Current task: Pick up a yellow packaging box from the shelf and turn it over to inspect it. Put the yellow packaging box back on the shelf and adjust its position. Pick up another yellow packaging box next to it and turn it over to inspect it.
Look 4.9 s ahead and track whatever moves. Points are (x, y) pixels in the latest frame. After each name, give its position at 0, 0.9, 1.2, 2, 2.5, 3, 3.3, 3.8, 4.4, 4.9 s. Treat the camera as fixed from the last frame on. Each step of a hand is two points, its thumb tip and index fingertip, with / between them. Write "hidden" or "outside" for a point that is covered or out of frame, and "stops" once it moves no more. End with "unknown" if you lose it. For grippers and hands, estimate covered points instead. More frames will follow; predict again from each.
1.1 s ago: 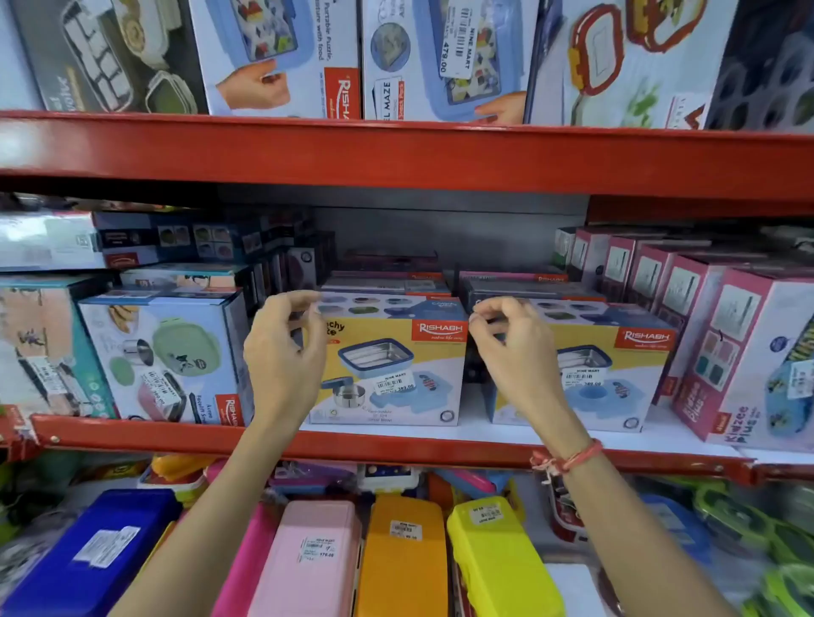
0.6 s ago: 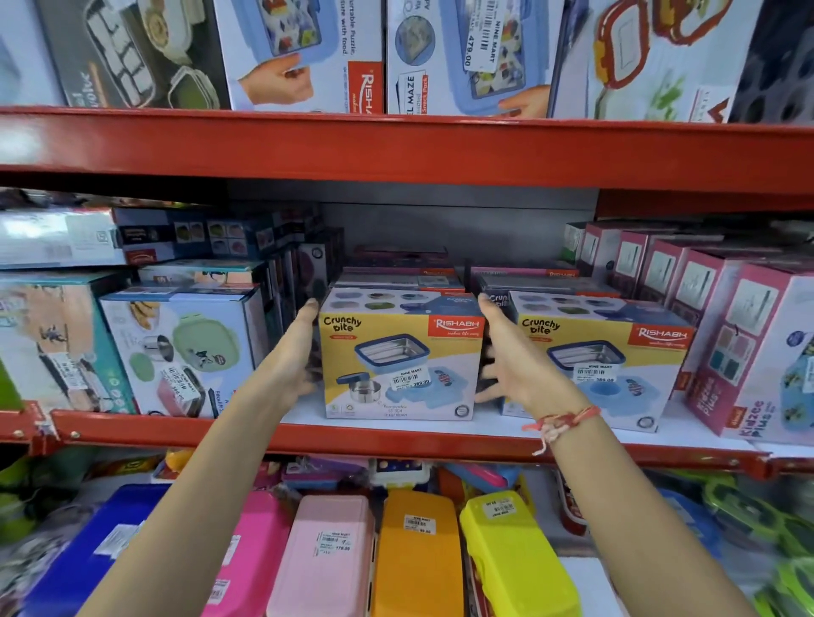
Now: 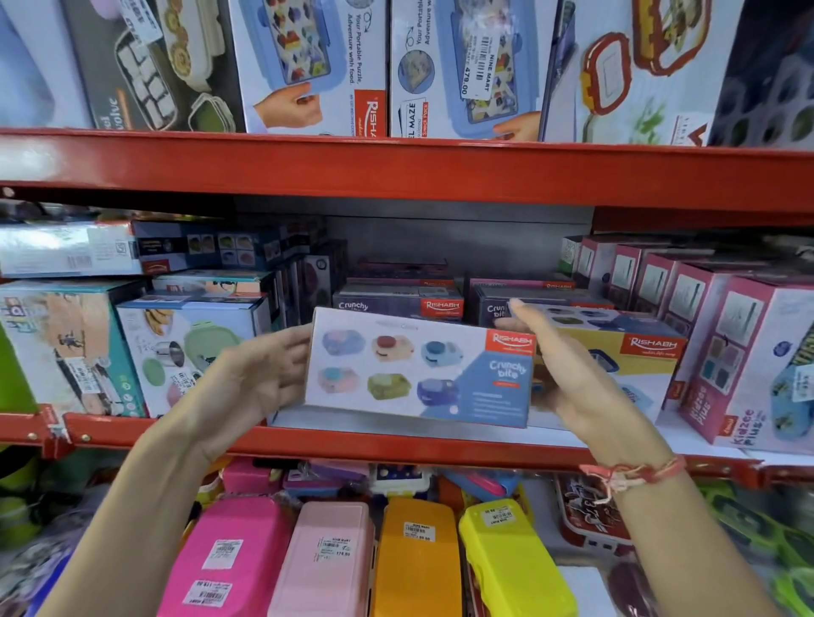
yellow and dark purple Crunchy Bite lunch box carton: (417, 366) (393, 368) (396, 367) (388, 371) stops
yellow and dark purple Crunchy Bite lunch box carton: (610, 363) (610, 363) (610, 363) (610, 363) (610, 363) (610, 363) (612, 380) (623, 372) (577, 373) (570, 373)
left hand: (303, 360)/(345, 337) (326, 407)/(312, 332) (333, 402)/(319, 340) (320, 371)/(302, 331) (483, 318)/(493, 312) (509, 299)/(511, 334) (500, 293)/(504, 344) (525, 316)/(519, 356) (517, 409)/(496, 365) (513, 410)/(496, 367)
right hand: (508, 304)/(487, 332) (468, 385)/(481, 320) (460, 385)/(473, 328) (472, 374)/(478, 336) (623, 327)/(618, 314) (695, 322)/(669, 341) (696, 313)/(648, 339) (701, 324)/(697, 324) (642, 395)/(680, 328) (634, 396)/(667, 337)

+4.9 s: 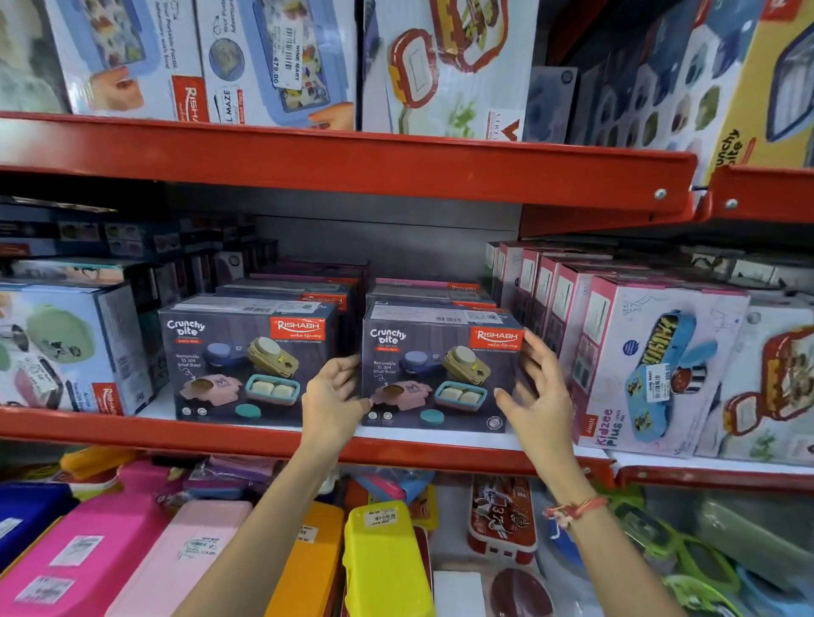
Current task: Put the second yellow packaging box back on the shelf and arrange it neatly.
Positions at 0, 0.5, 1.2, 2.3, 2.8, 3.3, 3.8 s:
left hand: (374, 405)/(363, 362) (353, 389)/(353, 355) (52, 357)/(141, 336) (25, 351)/(152, 344) (93, 347)/(159, 360) (322, 371)/(349, 374) (310, 359)/(353, 351)
right hand: (493, 393)/(521, 333) (478, 374)/(493, 345) (321, 357)/(336, 343) (284, 377)/(311, 351) (369, 370)/(339, 375) (511, 380)/(485, 374) (552, 375)/(513, 354)

